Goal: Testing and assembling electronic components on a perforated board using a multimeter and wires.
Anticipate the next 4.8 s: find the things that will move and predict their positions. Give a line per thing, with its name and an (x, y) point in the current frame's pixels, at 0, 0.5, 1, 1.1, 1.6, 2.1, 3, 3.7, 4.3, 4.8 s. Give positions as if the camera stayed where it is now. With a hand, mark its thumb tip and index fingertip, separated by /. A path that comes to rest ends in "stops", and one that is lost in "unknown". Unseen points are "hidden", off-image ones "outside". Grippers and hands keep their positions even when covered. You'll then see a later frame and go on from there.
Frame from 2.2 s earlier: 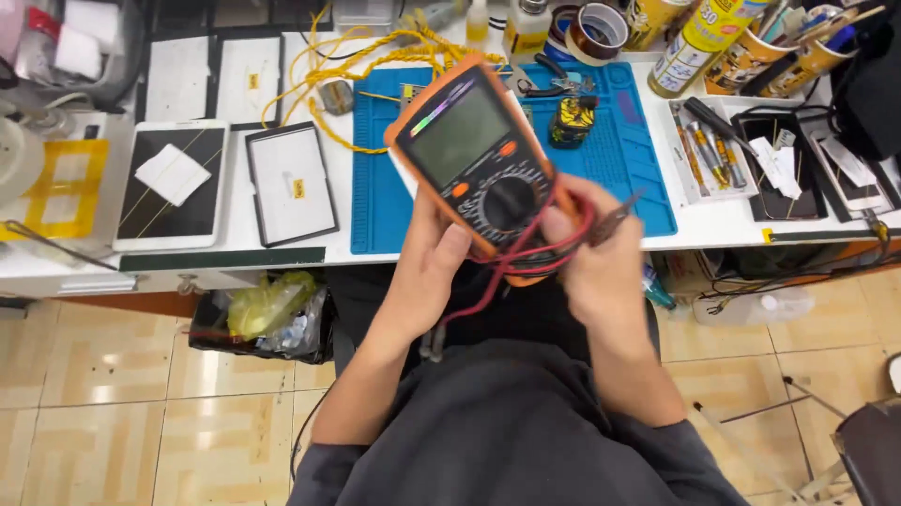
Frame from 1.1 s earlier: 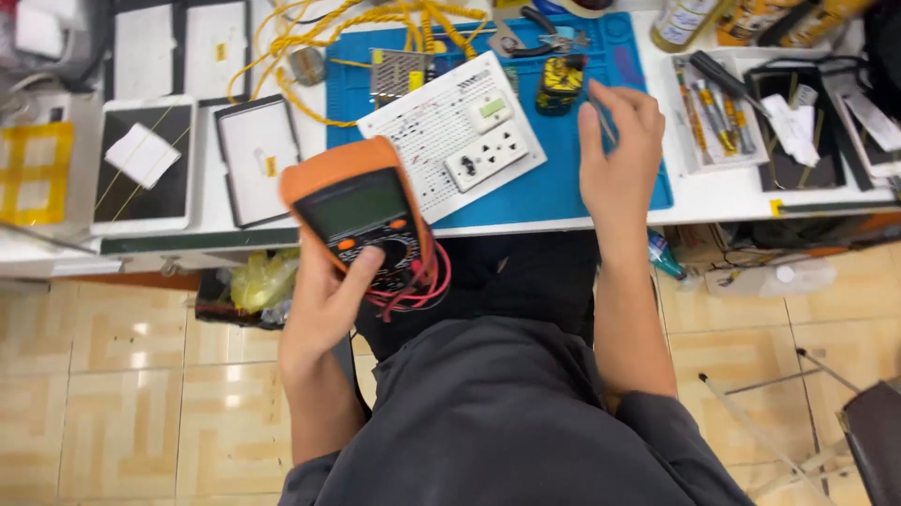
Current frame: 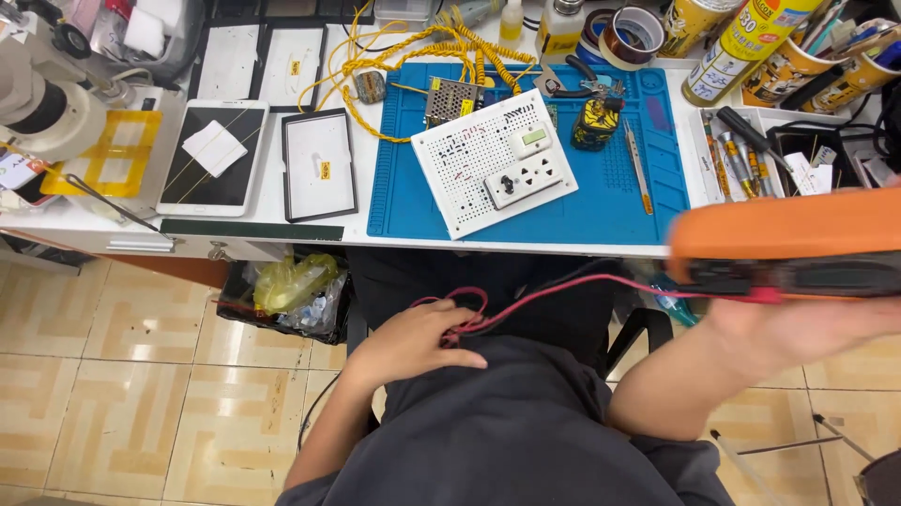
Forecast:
orange digital multimeter: (795, 250) (846, 278) (886, 300) (832, 249) (502, 217) (496, 200) (501, 201) (499, 207) stops
red test lead with probe: (521, 299) (423, 367) (427, 327) (449, 316) (507, 326) (469, 323) stops
black test lead with probe: (556, 282) (423, 365) (453, 333) (464, 311) (538, 312) hidden hidden hidden hidden hidden
left hand: (482, 369)/(480, 329) (268, 366)/(261, 343) (269, 351)/(275, 364) (327, 338)/(329, 349) (496, 327)/(498, 321) (492, 246)/(480, 211) (499, 237)/(476, 240) (498, 257)/(494, 228) (510, 238)/(487, 229) (495, 268)/(462, 213)

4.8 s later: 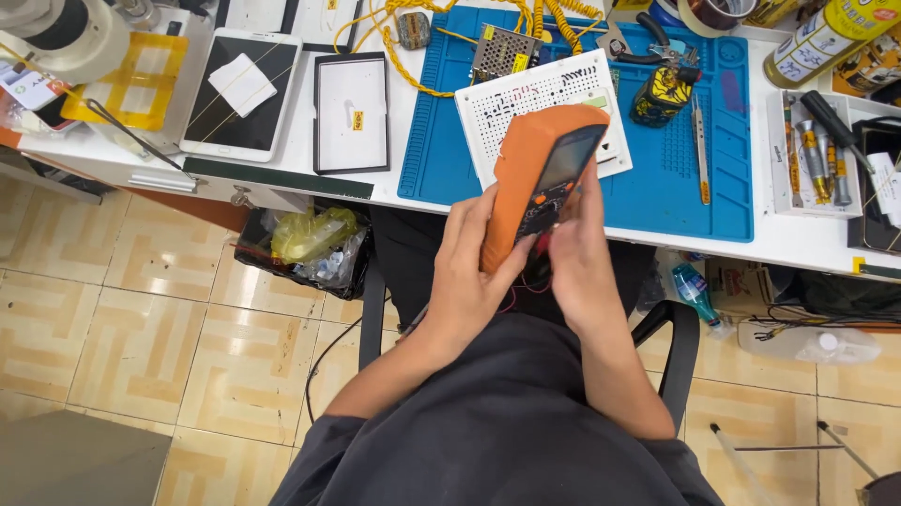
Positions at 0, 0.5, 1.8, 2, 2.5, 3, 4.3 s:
orange digital multimeter: (542, 183) (569, 201) (560, 214) (546, 233) (584, 225) (539, 226) (696, 181)
left hand: (530, 246)/(501, 183) (528, 257)/(549, 226) (521, 256)/(558, 215) (502, 224)/(534, 208) (531, 269)/(535, 217) (514, 272)/(530, 209) (415, 17)/(369, 8)
right hand: (553, 214)/(582, 159) (589, 210)/(548, 180) (558, 222)/(528, 200) (545, 251)/(521, 209) (590, 244)/(544, 201) (526, 252)/(523, 197) (703, 178)/(650, 101)

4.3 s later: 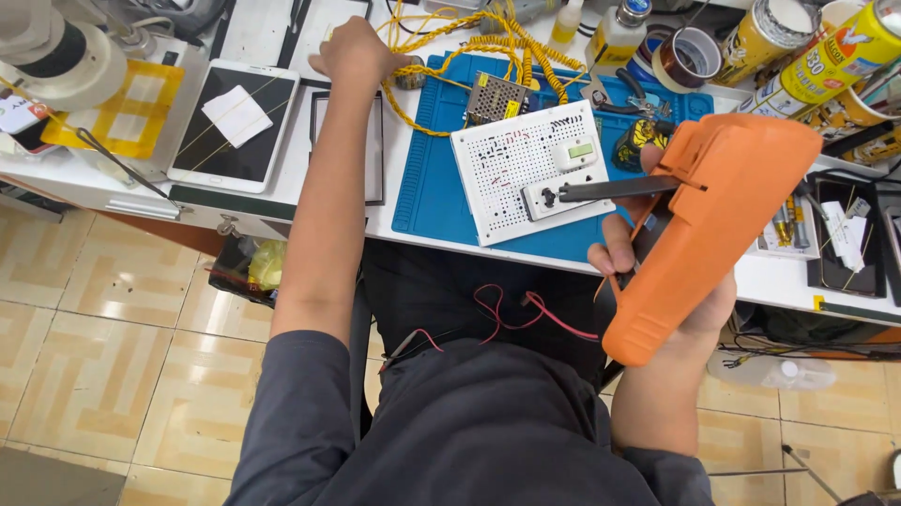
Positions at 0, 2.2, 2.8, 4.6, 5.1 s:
orange digital multimeter: (704, 232) hidden (399, 31) (466, 106) (466, 106)
black-rimmed white tray with yellow label: (369, 155) (355, 177) (346, 193) (335, 152) (346, 140)
small gray metal block: (410, 73) (421, 95) hidden hidden hidden
left hand: (416, 55)/(371, 44) (441, 107)/(445, 93) (401, 127)/(415, 92) (369, 177)/(366, 165) (390, 192)/(383, 183)

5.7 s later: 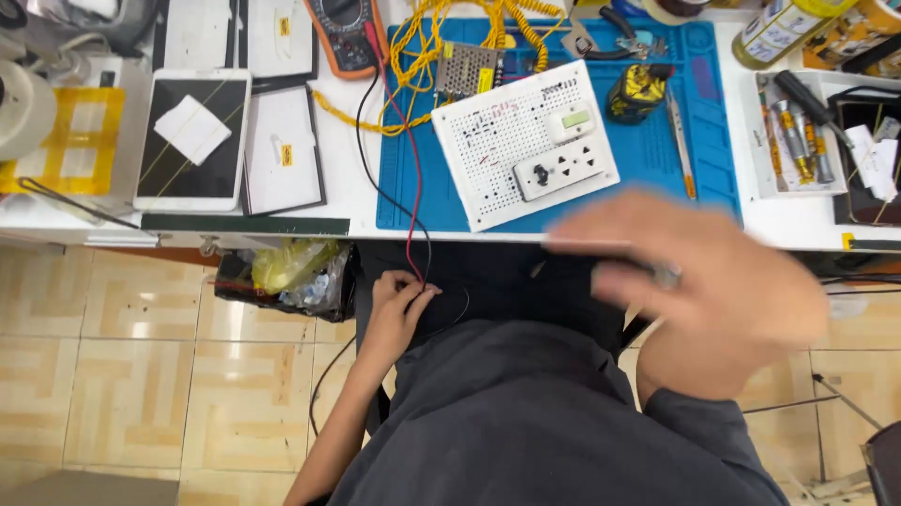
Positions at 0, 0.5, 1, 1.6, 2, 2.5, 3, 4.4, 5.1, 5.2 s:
red test lead with probe: (412, 260) (482, 258) (429, 300) (497, 265) (472, 331) (511, 303) (454, 317) (595, 301) (603, 311) (739, 354)
black test lead with probe: (420, 232) (474, 233) (458, 271) (458, 271) (454, 287) (493, 291) (428, 350) (743, 375) (402, 291) (221, 296)
left hand: (434, 299)/(431, 281) (479, 290)/(477, 284) (421, 277)/(433, 294) (464, 313)/(440, 272) (442, 321)/(440, 326) (431, 345)/(415, 372) (233, 428)/(234, 434) (548, 342)/(559, 325) (396, 241)/(431, 258) (214, 254)/(270, 218)
right hand: (602, 226)/(570, 209) (469, 351)/(456, 312) (480, 313)/(467, 317) (473, 288)/(452, 297) (484, 299)/(462, 273) (476, 292)/(461, 314) (543, 258)/(531, 273) (612, 300)/(615, 293) (602, 318)/(599, 309) (768, 362)/(756, 343)

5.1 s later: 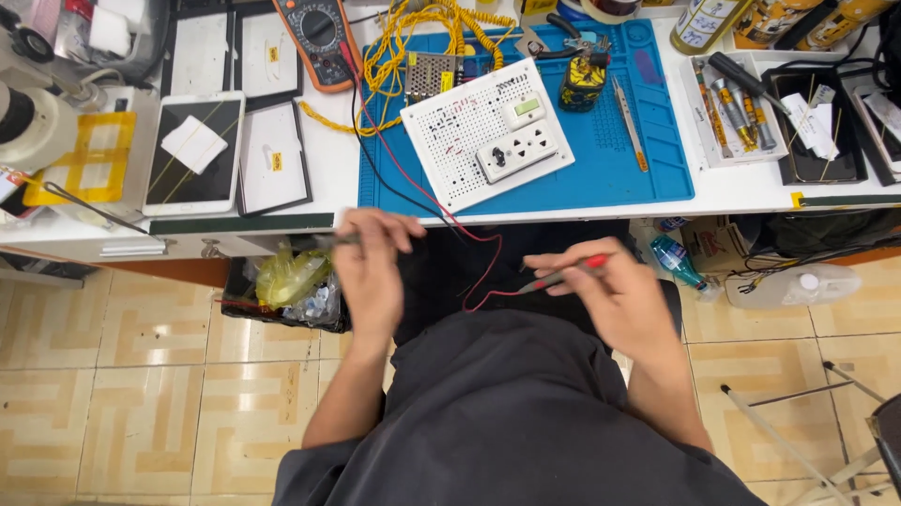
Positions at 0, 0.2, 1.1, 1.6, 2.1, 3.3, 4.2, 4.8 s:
orange digital multimeter: (318, 34) (318, 34) (318, 34) (318, 34) (318, 34) (318, 34) outside (349, 30)
red test lead with probe: (563, 275) (691, 302) (599, 236) (567, 231) (581, 237) (731, 241) (705, 20) (672, 42)
black test lead with probe: (355, 236) (195, 220) (527, 232) (545, 233) (539, 238) (628, 224) outside (655, 26)
left hand: (362, 213)/(396, 231) (195, 207)/(245, 187) (487, 253)/(509, 231) (501, 255)/(519, 239) (495, 257)/(515, 242) (375, 200)/(377, 205) outside (347, 9)/outside
right hand: (556, 274)/(553, 268) (699, 294)/(690, 281) (620, 231)/(582, 219) (579, 230)/(541, 208) (587, 231)/(549, 210) unknown

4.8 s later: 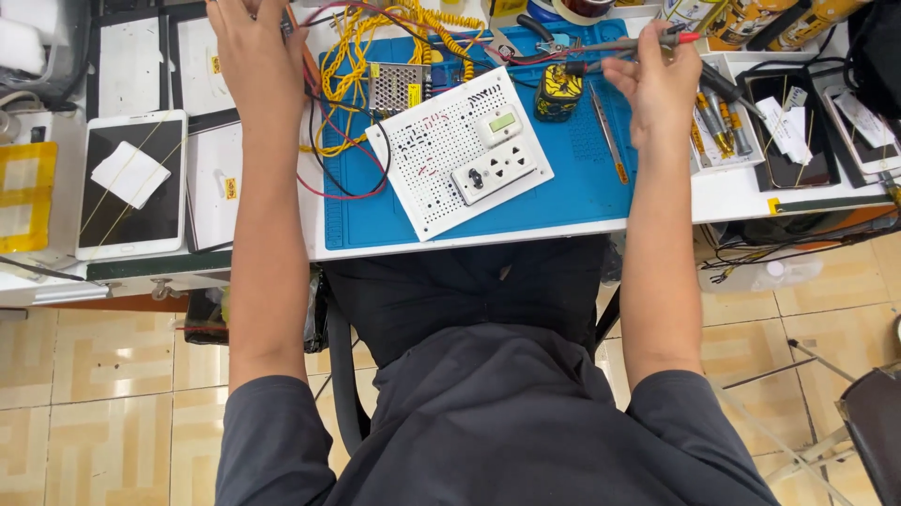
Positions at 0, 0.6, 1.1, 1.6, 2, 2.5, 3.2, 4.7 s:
orange digital multimeter: (298, 42) (230, 0) (249, 29) stops
red test lead with probe: (641, 44) (631, 56) (580, 60) (628, 83) stops
black test lead with probe: (631, 48) (641, 57) (618, 44) (543, 62) stops
white perforated board with socket: (459, 153) (459, 153) (459, 153) (459, 153) (459, 153) (459, 153) (453, 176) (600, 208)
green circuit board: hidden hidden hidden hidden hidden hidden (476, 83) (487, 39)
tangled yellow wires: (360, 53) (360, 53) (360, 53) (360, 53) (360, 53) (360, 53) (358, 22) (333, 45)
left hand: (295, 19)/outside (338, 28)/(331, 8) (359, 35)/(355, 21) (391, 78)/(375, 67) (389, 92)/(366, 115) (383, 118)/(381, 47) (392, 122)/(375, 65) (502, 90)/(470, 13)
right hand: (649, 26)/(648, 26) (640, 37)/(615, 78) (601, 43)/(601, 54) (544, 107)/(567, 56) (543, 117)/(566, 44) (578, 101)/(575, 98) (542, 150)/(538, 159) (695, 185)/(677, 187)

